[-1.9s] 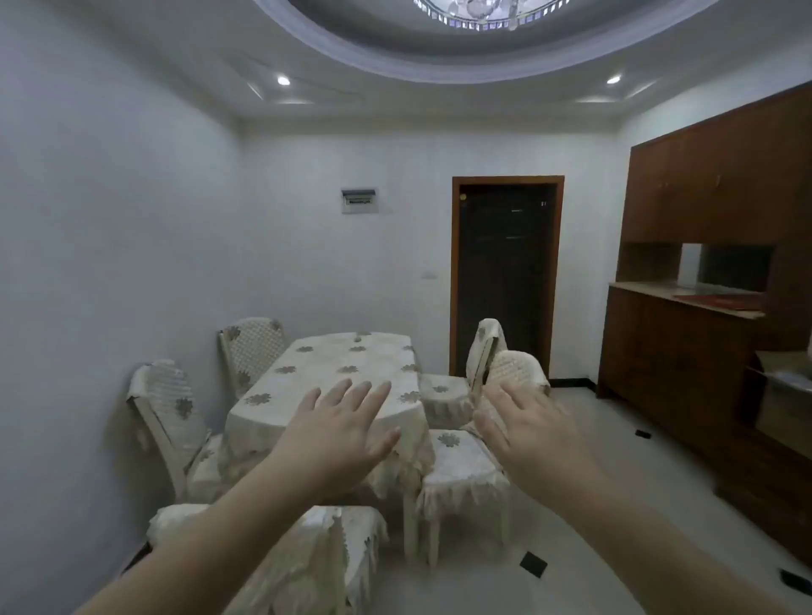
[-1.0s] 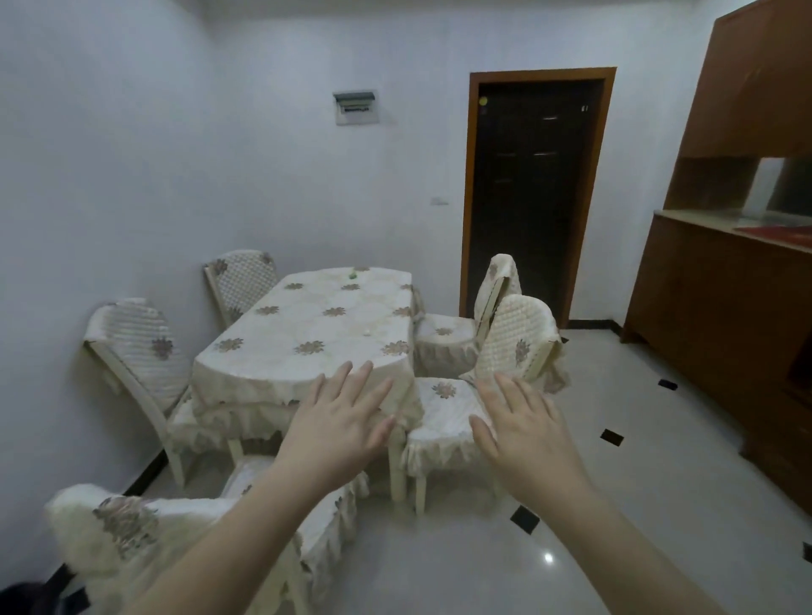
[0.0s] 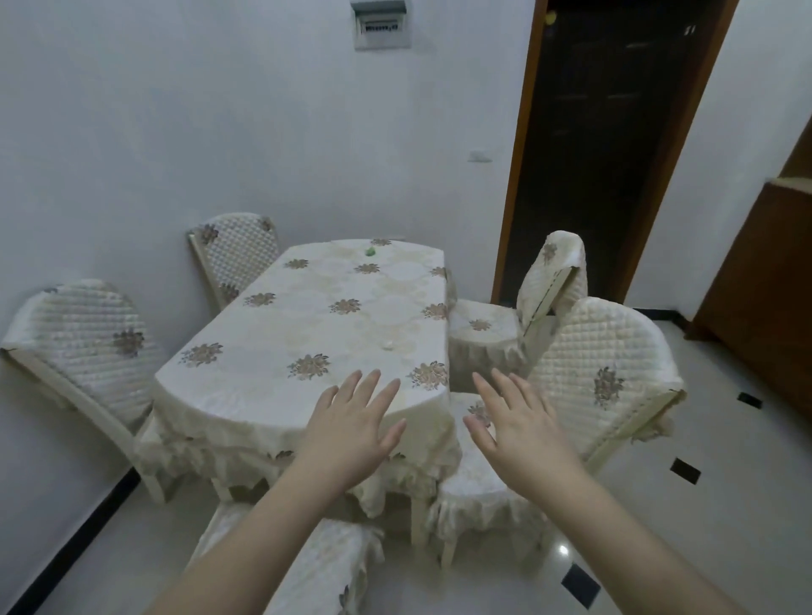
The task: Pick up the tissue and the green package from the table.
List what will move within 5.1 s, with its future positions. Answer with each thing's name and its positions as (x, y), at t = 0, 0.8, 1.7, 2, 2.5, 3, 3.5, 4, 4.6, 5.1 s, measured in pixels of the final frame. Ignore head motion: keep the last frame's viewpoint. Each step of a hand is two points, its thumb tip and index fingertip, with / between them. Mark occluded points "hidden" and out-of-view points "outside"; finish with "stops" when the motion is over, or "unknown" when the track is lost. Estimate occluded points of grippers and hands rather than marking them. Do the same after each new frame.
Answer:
crumpled white tissue: (388, 345) (388, 345) hidden hidden (404, 315) (416, 320) (522, 326) (715, 346) (757, 328) (730, 288)
left hand: (402, 418)/(398, 369) (400, 358)/(390, 347) (386, 345)/(388, 336) (390, 350)/(392, 348) (404, 309)/(409, 307) (414, 311)/(417, 312) (526, 313)/(529, 315) (733, 339)/(730, 330) (767, 321)/(766, 315) (740, 276)/(743, 278)
right hand: (468, 409)/(477, 365) (434, 338)/(435, 323) (422, 317)/(420, 314) (430, 321)/(427, 309) (444, 319)/(439, 304) (467, 327)/(466, 317) (571, 347)/(580, 324) (779, 362)/(791, 337) (804, 349)/outside (775, 304)/(784, 287)

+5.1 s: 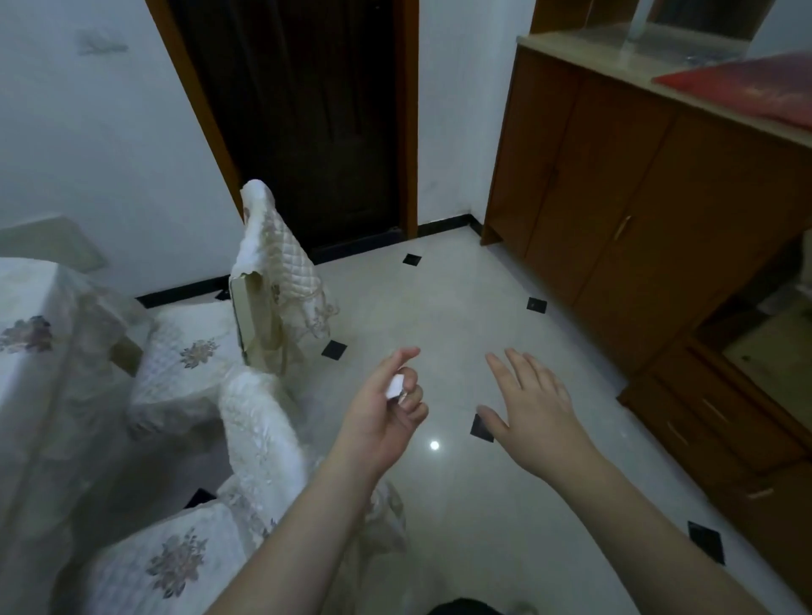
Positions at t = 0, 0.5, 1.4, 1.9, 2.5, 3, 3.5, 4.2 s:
crumpled white tissue: (397, 388) (436, 278) (316, 162) (303, 121) (268, 104) (206, 102) (157, 101) (63, 132)
left hand: (409, 356)/(418, 353) (443, 261)/(446, 247) (320, 155)/(325, 151) (304, 118)/(307, 116) (260, 97)/(270, 99) (202, 97)/(205, 99) (151, 97)/(155, 100) (56, 128)/(61, 131)
right hand: (478, 396)/(493, 343) (497, 270)/(499, 240) (373, 162)/(373, 143) (345, 127)/(341, 110) (301, 107)/(293, 94) (240, 104)/(229, 94) (181, 102)/(164, 94) (75, 134)/(49, 129)

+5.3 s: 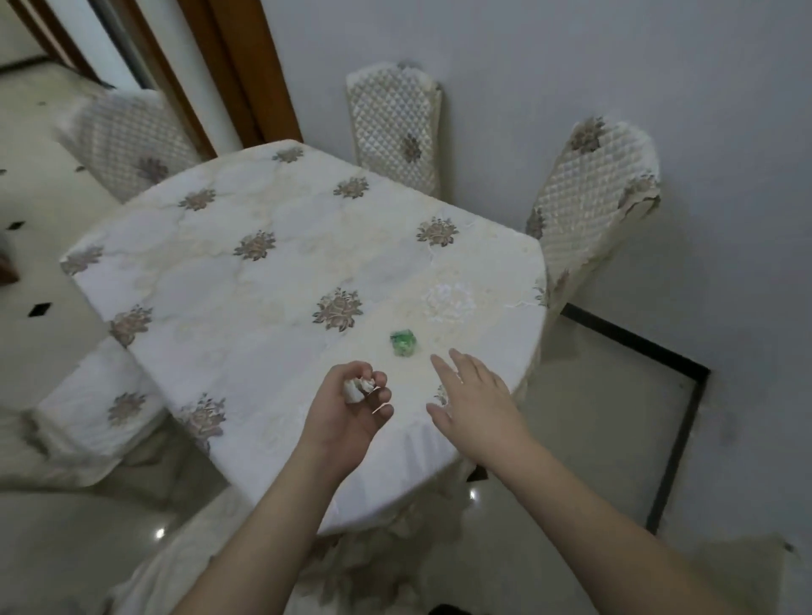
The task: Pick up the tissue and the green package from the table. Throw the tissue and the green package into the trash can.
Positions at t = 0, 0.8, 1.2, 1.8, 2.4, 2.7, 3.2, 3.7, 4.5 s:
crumpled white tissue: (358, 388) (315, 324) (318, 329) (432, 339) (606, 400) (619, 396) (636, 338) (636, 359) (586, 423)
crumpled green package: (402, 342) hidden hidden (519, 376) (724, 489) (730, 469) (729, 411) (730, 409) (647, 452)
left hand: (373, 372)/(367, 381) (327, 312)/(322, 317) (329, 318)/(325, 324) (448, 329)/(443, 333) (631, 384)/(629, 389) (640, 380)/(644, 387) (654, 325)/(659, 328) (650, 348)/(657, 351) (596, 419)/(598, 421)
right hand: (429, 398)/(436, 348) (385, 346)/(386, 319) (414, 375)/(405, 361) (507, 349)/(508, 343) (749, 449)/(721, 440) (747, 431)/(727, 426) (734, 380)/(731, 375) (728, 382)/(730, 375) (650, 432)/(645, 430)

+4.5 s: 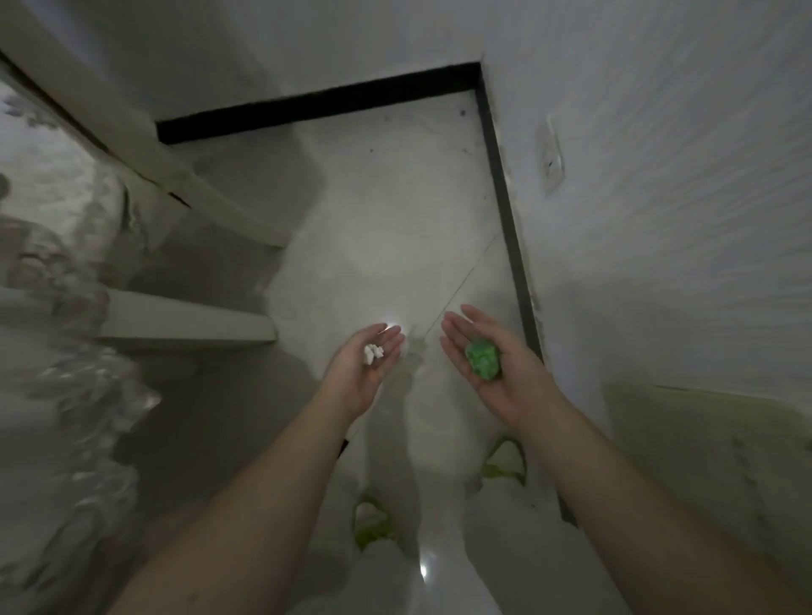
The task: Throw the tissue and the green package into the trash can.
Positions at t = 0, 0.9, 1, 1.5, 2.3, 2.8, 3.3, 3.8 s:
crumpled green package: (482, 359) (458, 347) (456, 348) (458, 407) hidden hidden hidden hidden
translucent white plastic bag: (414, 349) (404, 362) (404, 365) (382, 394) hidden hidden hidden hidden
left hand: (383, 331)/(389, 330) (398, 363)/(394, 351) (402, 366)/(397, 358) (398, 390)/(403, 392) unknown
right hand: (464, 320)/(456, 311) (443, 326)/(438, 316) (441, 326)/(436, 316) (439, 375)/(436, 362) unknown

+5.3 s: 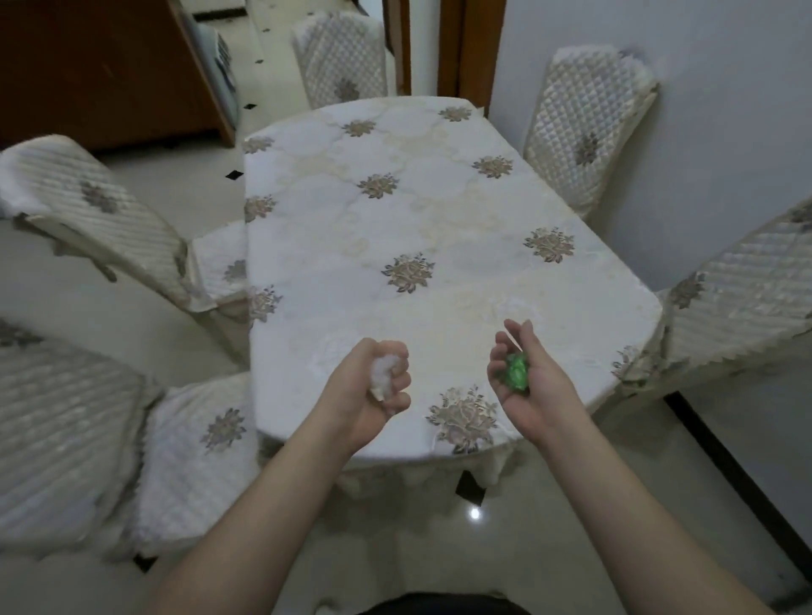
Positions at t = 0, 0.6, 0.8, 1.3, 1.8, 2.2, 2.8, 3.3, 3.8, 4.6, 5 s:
crumpled green package: (515, 372) (175, 413) (117, 407) outside outside outside outside outside outside outside outside
translucent white plastic bag: (383, 377) outside outside outside outside outside outside outside outside outside outside
left hand: (403, 360)/(405, 358) (3, 413)/(5, 423) outside outside outside outside outside outside outside outside outside
right hand: (520, 323)/(501, 326) (155, 375)/(153, 377) (88, 373)/(86, 377) outside outside outside outside outside outside outside outside

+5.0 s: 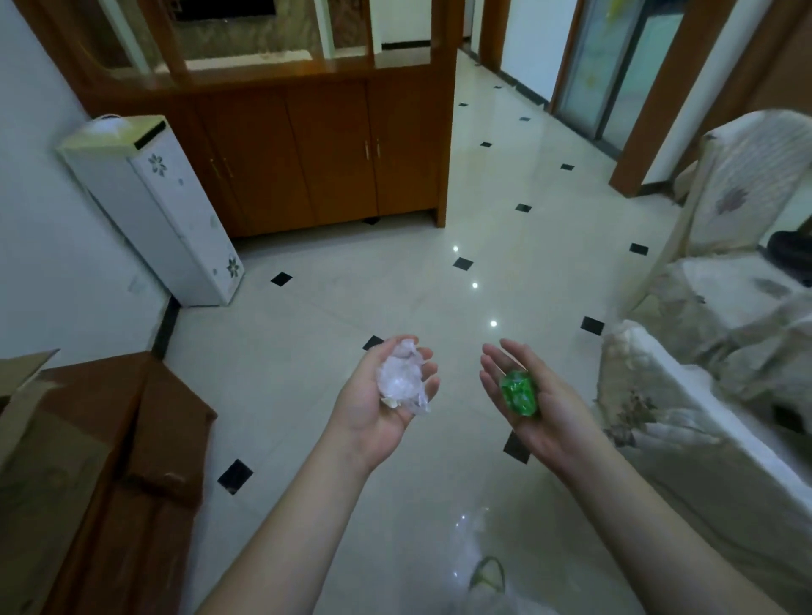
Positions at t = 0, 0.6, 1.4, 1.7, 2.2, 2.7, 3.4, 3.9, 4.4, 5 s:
crumpled green package: (518, 393) (543, 212) (532, 137) (569, 126) (603, 102) (619, 69) (700, 60) (735, 54) (792, 53) outside
translucent white plastic bag: (402, 378) (466, 207) (483, 125) (526, 110) (563, 90) (586, 59) (677, 45) (713, 45) (774, 39) outside
left hand: (414, 344)/(413, 351) (476, 187)/(474, 194) (490, 113)/(496, 112) (533, 100)/(541, 99) (571, 80)/(574, 83) (590, 58)/(600, 48) (687, 37)/(692, 39) (721, 36)/(727, 41) (784, 34)/(790, 33) outside
right hand: (507, 345)/(492, 344) (545, 179)/(531, 184) (537, 114)/(531, 122) (575, 106)/(570, 110) (616, 87)/(604, 87) (633, 54)/(623, 56) (715, 49)/(707, 50) (750, 43)/(743, 44) outside/(806, 47) outside

